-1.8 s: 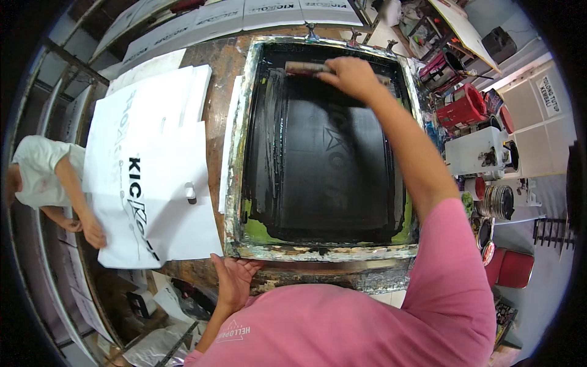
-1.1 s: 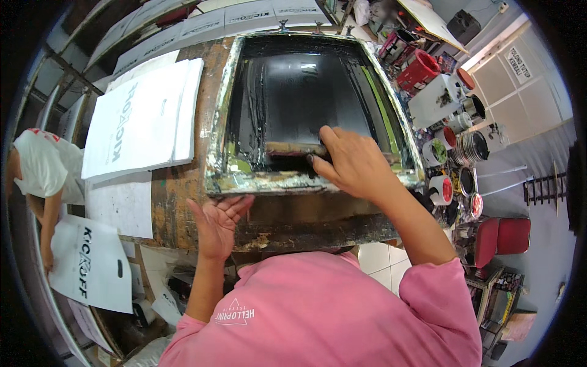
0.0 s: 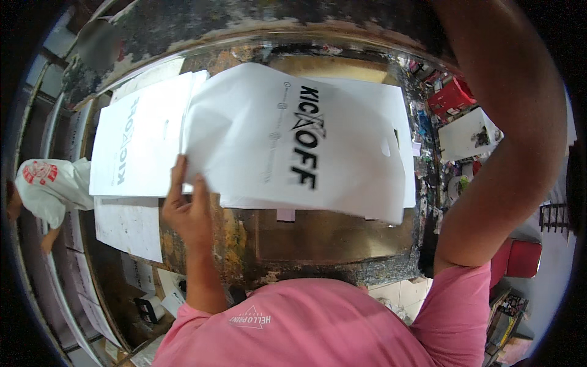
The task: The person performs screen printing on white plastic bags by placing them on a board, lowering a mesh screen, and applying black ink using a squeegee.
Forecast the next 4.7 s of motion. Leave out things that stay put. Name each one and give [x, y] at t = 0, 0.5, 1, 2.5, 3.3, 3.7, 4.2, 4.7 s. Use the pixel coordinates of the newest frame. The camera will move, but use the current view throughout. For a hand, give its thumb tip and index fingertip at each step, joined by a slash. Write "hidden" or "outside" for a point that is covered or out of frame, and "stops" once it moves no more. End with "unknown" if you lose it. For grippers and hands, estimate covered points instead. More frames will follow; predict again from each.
wooden squeegee: hidden outside [337, 215] [344, 217] hidden hidden outside [332, 229]
ink-stained mesh screen frame: [275, 23] [250, 47] [288, 151] [305, 167] [242, 26] [229, 20] [260, 62] [325, 146]
white KICKOFF plastic bag: [298, 138] [155, 167] [132, 185] [132, 185] [132, 185] hidden hidden hidden
white KICKOFF plastic bag: [248, 203] [248, 203] [248, 203] hidden [316, 144] [267, 146] [160, 172] [151, 174]
left hand: [199, 175]/[185, 157] [100, 210]/[92, 201] [206, 240]/[255, 219] [171, 264]/[246, 224] [288, 197]/[258, 167] [164, 186]/[152, 169] [101, 161]/[91, 156] [214, 229]/[257, 223]
right hand: outside outside [341, 229]/[343, 206] [339, 228]/[353, 202] outside outside [414, 7]/outside [318, 243]/[320, 222]

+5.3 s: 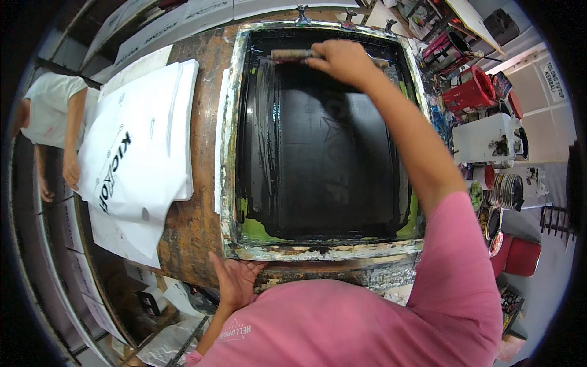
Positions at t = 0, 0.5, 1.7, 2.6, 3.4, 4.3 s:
wooden squeegee: [328, 58] [339, 132] hidden [374, 161] [334, 98] [359, 249]
ink-stained mesh screen frame: [326, 142] [315, 158] outside [385, 164] [332, 131] [337, 185]
white KICKOFF plastic bag: [220, 142] [220, 142] [329, 131] [149, 157] stops
left hand: [206, 251]/[249, 240] [202, 255]/[252, 230] [256, 172]/[231, 147] [152, 243]/[155, 176] [200, 246]/[239, 231] [156, 278]/[215, 246]
right hand: [308, 64]/[317, 55] [328, 142]/[339, 125] unknown

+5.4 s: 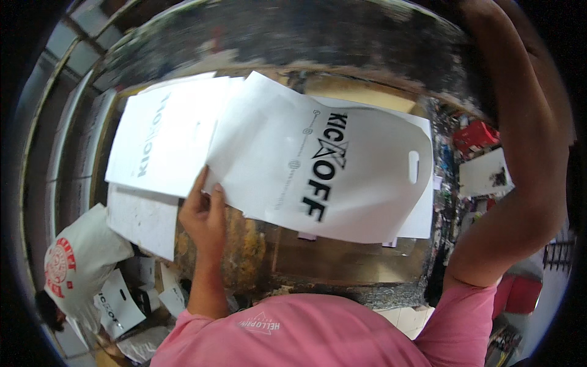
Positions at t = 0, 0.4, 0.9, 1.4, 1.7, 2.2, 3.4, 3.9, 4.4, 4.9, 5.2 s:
wooden squeegee: [415, 130] [425, 58] [355, 247] [358, 157] [363, 95] [367, 187] hidden hidden [373, 230] [357, 191] [361, 107]
ink-stained mesh screen frame: [293, 39] [313, 89] [341, 176] [352, 165] [352, 163] [355, 168] [342, 51] [308, 90] [368, 187] [353, 172] [351, 169]
white KICKOFF plastic bag: [316, 163] [196, 167] [190, 173] [190, 173] [190, 173] [190, 173] [190, 173] hidden hidden hidden hidden
white KICKOFF plastic bag: [417, 220] [417, 220] [417, 220] [417, 220] [417, 220] hidden [352, 162] [208, 168] [189, 166] stops
left hand: [218, 189]/[206, 169] [127, 182]/[117, 163] [231, 239]/[277, 230] [235, 244]/[273, 244] [233, 247]/[271, 246] [225, 247]/[274, 238] [275, 184]/[262, 165] [131, 185]/[124, 169] [189, 251]/[253, 216] [231, 240]/[271, 244] [230, 244]/[270, 247]
right hand: [479, 41]/[481, 27] [432, 70]/[450, 40] [347, 256]/[352, 238] [344, 166]/[351, 153] [346, 99]/[355, 93] [347, 191]/[362, 177] [487, 42]/[484, 69] [438, 48]/[447, 85] [354, 235]/[371, 209] [341, 201]/[346, 182] [345, 110]/[354, 103]

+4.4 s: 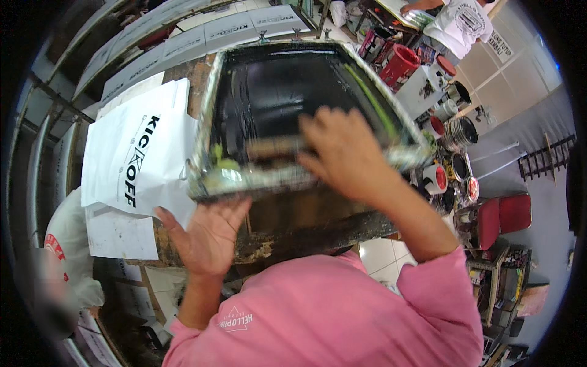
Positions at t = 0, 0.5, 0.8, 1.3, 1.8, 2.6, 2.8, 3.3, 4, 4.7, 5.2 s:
wooden squeegee: [316, 145] [302, 139] [288, 72] [300, 106] [338, 82] outside outside outside [337, 16] [345, 11] [331, 26]
ink-stained mesh screen frame: [298, 110] [294, 126] [292, 125] [296, 119] [338, 82] [342, 7] [325, 4] [298, 32] [321, 56] [367, 46] [330, 58]
white KICKOFF plastic bag: [210, 118] [210, 118] [210, 118] [210, 118] [210, 118] [283, 133] [261, 134] [168, 154] [180, 153] stops
left hand: [163, 213]/[214, 174] [203, 215]/[241, 214] [203, 218]/[241, 217] [196, 219]/[232, 209] [172, 206]/[202, 154] [227, 134]/[216, 119] [169, 156]/[159, 142] [105, 172]/[92, 166] outside [518, 311]/[516, 308] outside
right hand: [302, 155]/[308, 129] [291, 152]/[289, 134] [274, 79]/[281, 71] [284, 114]/[292, 103] [291, 93]/[317, 77] outside outside outside outside/[321, 20] [271, 18]/[306, 17] [275, 22]/[306, 13]

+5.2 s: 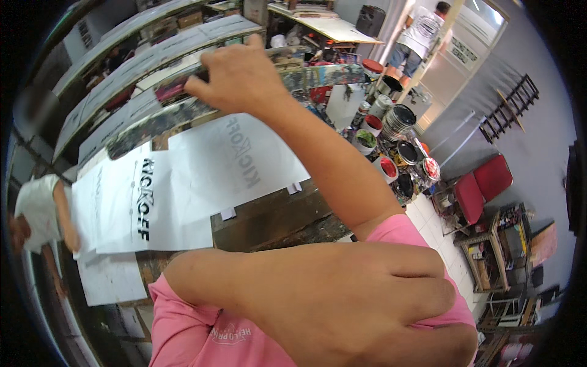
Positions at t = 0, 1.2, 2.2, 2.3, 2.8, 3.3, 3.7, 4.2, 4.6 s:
wooden squeegee: [229, 73] [266, 208] [256, 173] [259, 189] [224, 81] [215, 58] [209, 42] [222, 65] [223, 76]
ink-stained mesh screen frame: [234, 96] [241, 158] [236, 153] [224, 149] [210, 109] [176, 83] [173, 90] [174, 107] [186, 109]
white KICKOFF plastic bag: [238, 161] [238, 161] [238, 161] [238, 161] [238, 161] [233, 158] [219, 144] [148, 218] [120, 220]
left hand: [410, 360]/[415, 344] [174, 247]/[208, 246] [182, 258]/[206, 242] [171, 257]/[200, 236] [216, 220]/[191, 200] [227, 215]/[193, 205] [173, 184]/[164, 172] [93, 239]/[88, 230] [86, 236]/[74, 237]
right hand: [191, 83]/[214, 69] [258, 222]/[256, 207] [247, 182]/[251, 171] [254, 198]/[257, 184] [211, 90]/[225, 75] [204, 48]/[228, 47] [213, 48]/[227, 34] [223, 63]/[233, 48] [228, 72]/[233, 51]

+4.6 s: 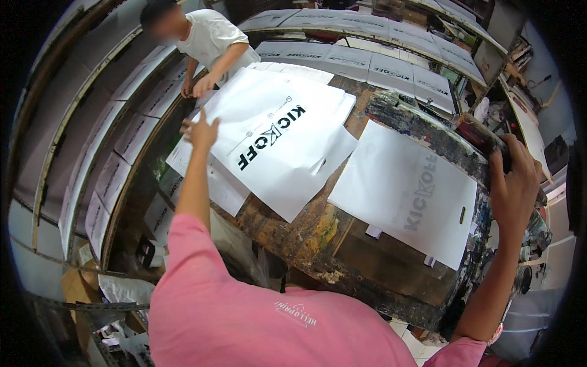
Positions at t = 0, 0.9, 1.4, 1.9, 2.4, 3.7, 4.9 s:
wooden squeegee: [491, 147] [438, 142] [416, 221] [412, 252] [484, 158] [500, 139] [433, 153]
ink-stained mesh screen frame: [440, 133] [416, 195] [417, 197] [425, 199] [462, 177] [473, 151] [413, 195]
white KICKOFF plastic bag: [273, 139] [218, 84] [218, 84] [218, 84] [218, 84] hidden hidden
white KICKOFF plastic bag: [408, 191] [408, 191] [408, 191] [408, 191] [408, 191] [278, 138] [295, 144]
left hand: [223, 119]/[208, 109] [313, 223]/[334, 241] [313, 220]/[332, 239] [318, 216]/[339, 230] [362, 229]/[354, 194] [235, 118]/[224, 106] [303, 226]/[327, 242]
right hand: [499, 151]/[510, 134] [427, 140]/[429, 133] [402, 226]/[411, 214] [399, 254]/[411, 246] [483, 159]/[495, 169] [495, 133]/[506, 126] [422, 153]/[429, 150]

